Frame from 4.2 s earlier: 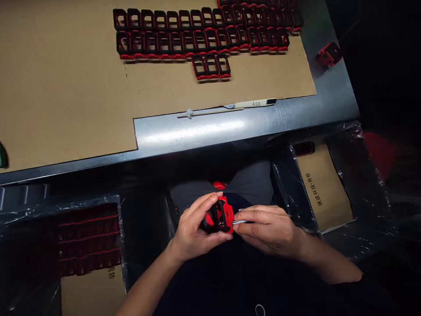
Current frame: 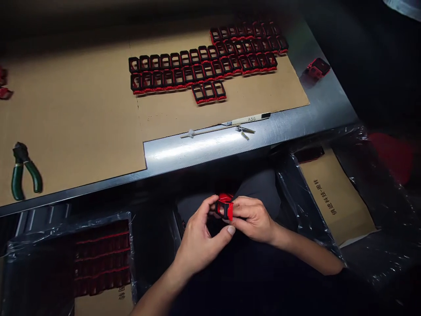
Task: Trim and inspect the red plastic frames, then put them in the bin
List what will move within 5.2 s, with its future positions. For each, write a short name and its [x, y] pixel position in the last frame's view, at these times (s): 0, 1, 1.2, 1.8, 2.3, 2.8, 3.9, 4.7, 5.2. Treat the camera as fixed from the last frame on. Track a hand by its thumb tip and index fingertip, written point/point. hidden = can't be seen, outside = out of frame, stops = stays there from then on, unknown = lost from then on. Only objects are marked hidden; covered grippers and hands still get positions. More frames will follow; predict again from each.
metal nail clipper: [245, 132] [245, 132] [245, 132] [245, 132] [245, 132] [245, 132] [245, 132] [248, 131] [251, 231]
red and black plastic frame: [223, 210] [229, 213] [230, 213] [228, 213] [232, 215] [234, 215] [229, 213] [218, 214] [233, 226]
left hand: [230, 224]/[220, 197] [228, 225]/[227, 197] [226, 225]/[227, 198] [233, 226]/[224, 194] [229, 226]/[230, 195] [225, 223]/[227, 208] [229, 226]/[230, 202] [221, 224]/[197, 197] [233, 244]/[210, 206]
right hand: [226, 218]/[220, 220] [231, 210]/[223, 208] [231, 210]/[223, 209] [238, 212]/[225, 213] [243, 210]/[233, 209] [238, 223]/[236, 219] [229, 224]/[228, 223] [246, 136]/[253, 124] [252, 232]/[245, 222]

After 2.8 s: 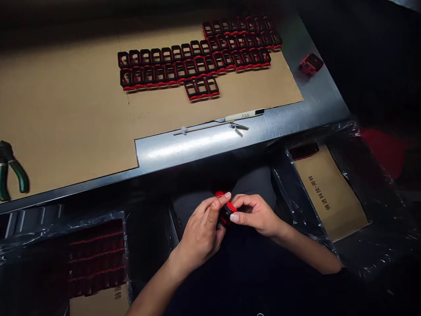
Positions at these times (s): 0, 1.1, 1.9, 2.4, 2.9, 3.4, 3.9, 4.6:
metal nail clipper: [238, 128] [238, 128] [241, 127] [241, 227] [240, 227] [241, 229] [237, 235] [240, 127]
red and black plastic frame: [227, 212] [222, 209] [210, 211] [225, 223] [224, 223] [224, 224] [221, 225] [193, 229]
left hand: [218, 220]/[217, 204] [222, 222]/[223, 199] [214, 221]/[188, 195] [226, 240]/[201, 203] [223, 239]/[204, 205] [224, 239]/[207, 206] [222, 241]/[205, 206] [203, 249]/[186, 210]
right hand: [230, 219]/[229, 216] [221, 220]/[221, 220] [239, 133]/[246, 121] [245, 228]/[237, 218] [237, 237]/[235, 237] [236, 241]/[234, 240] [235, 246]/[231, 247] [224, 180]/[222, 176]

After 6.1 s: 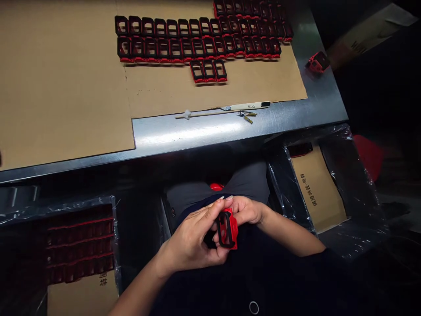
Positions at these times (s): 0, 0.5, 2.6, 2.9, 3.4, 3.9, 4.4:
red and black plastic frame: [227, 229] [224, 227] hidden hidden [111, 282] stops
red and black plastic frame: [320, 61] [320, 61] [332, 47] [268, 106] [221, 196] stops
red and black plastic frame: [315, 67] [315, 67] [325, 54] [260, 99] [212, 202] [210, 196] [209, 203]
right hand: [232, 226]/[215, 236] [227, 227]/[223, 231] [314, 58]/[327, 36] [255, 113]/[254, 95] [217, 216]/[215, 173] [219, 222]/[216, 176] [219, 223]/[218, 176]

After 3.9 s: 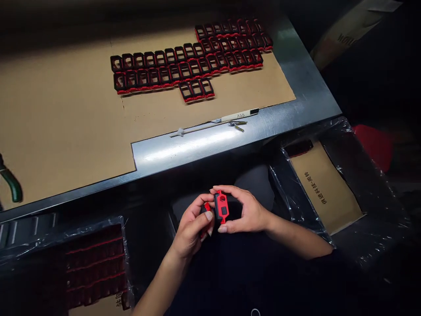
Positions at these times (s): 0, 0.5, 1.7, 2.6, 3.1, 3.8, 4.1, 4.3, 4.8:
red and black plastic frame: [222, 208] [219, 209] [224, 206] [221, 206] [218, 210] [220, 217] [226, 214] [226, 215] [228, 219]
red and black plastic frame: [208, 210] [206, 215] [209, 217] [202, 213] [205, 222] [207, 226] [215, 229] [215, 231] [214, 226]
left hand: [211, 211]/[213, 199] [220, 227]/[214, 198] [222, 222]/[220, 202] [203, 209]/[207, 198] [224, 225]/[210, 191] [225, 225]/[212, 195] [224, 220]/[220, 195] [227, 224]/[222, 197] [229, 231]/[222, 197]
right hand: [219, 234]/[213, 188] [219, 235]/[213, 189] [238, 200]/[228, 211] [225, 224]/[226, 221] [224, 224]/[224, 223] [232, 212]/[229, 211] [228, 226]/[225, 208] [228, 220]/[226, 212] [226, 210]/[227, 212]

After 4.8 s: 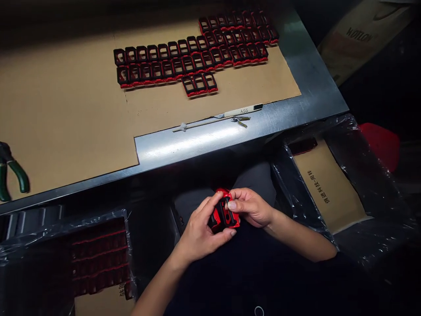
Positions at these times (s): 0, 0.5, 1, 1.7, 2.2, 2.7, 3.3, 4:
metal nail clipper: [241, 120] [241, 120] [241, 120] [238, 163] [244, 219] [242, 221] [243, 226] [240, 134]
red and black plastic frame: [230, 212] [232, 215] [223, 216] [215, 219] [228, 214] [226, 216] [228, 219] [202, 225]
red and black plastic frame: [216, 219] [217, 221] [211, 221] [208, 222] [216, 222] [215, 224] [214, 226] [198, 224]
left hand: [230, 226]/[224, 192] [232, 231]/[227, 195] [225, 229]/[217, 196] [225, 230]/[216, 197] [229, 230]/[226, 196] [229, 230]/[225, 197] [232, 238]/[224, 201] [211, 243]/[201, 204]
right hand: [227, 204]/[228, 207] [228, 226]/[224, 220] [229, 199]/[229, 199] [243, 167]/[240, 158] [240, 233]/[239, 229] [240, 236]/[239, 232] [243, 237]/[239, 236] [242, 142]/[246, 135]

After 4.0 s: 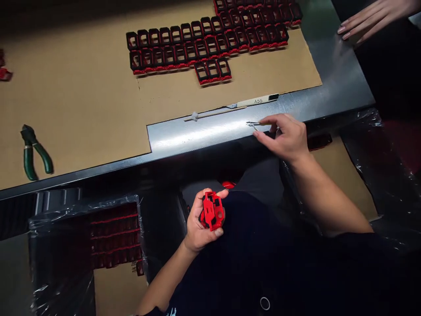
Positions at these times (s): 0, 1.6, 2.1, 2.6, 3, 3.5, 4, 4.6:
metal nail clipper: [254, 125] [253, 113] stops
red and black plastic frame: [216, 212] [265, 185] [345, 147] [343, 132] [337, 136] stops
red and black plastic frame: [208, 212] [248, 196] [239, 188] [232, 182] [238, 183] [221, 194] [223, 195] [230, 198]
left hand: [221, 231]/[211, 194] [255, 201]/[254, 171] unknown
right hand: [255, 134]/[259, 127] [251, 200]/[251, 181] [341, 143]/[343, 145] [338, 132]/[339, 132] [236, 203]/[237, 196] [230, 199]/[222, 196] [232, 200]/[224, 196] [238, 182]/[234, 204]

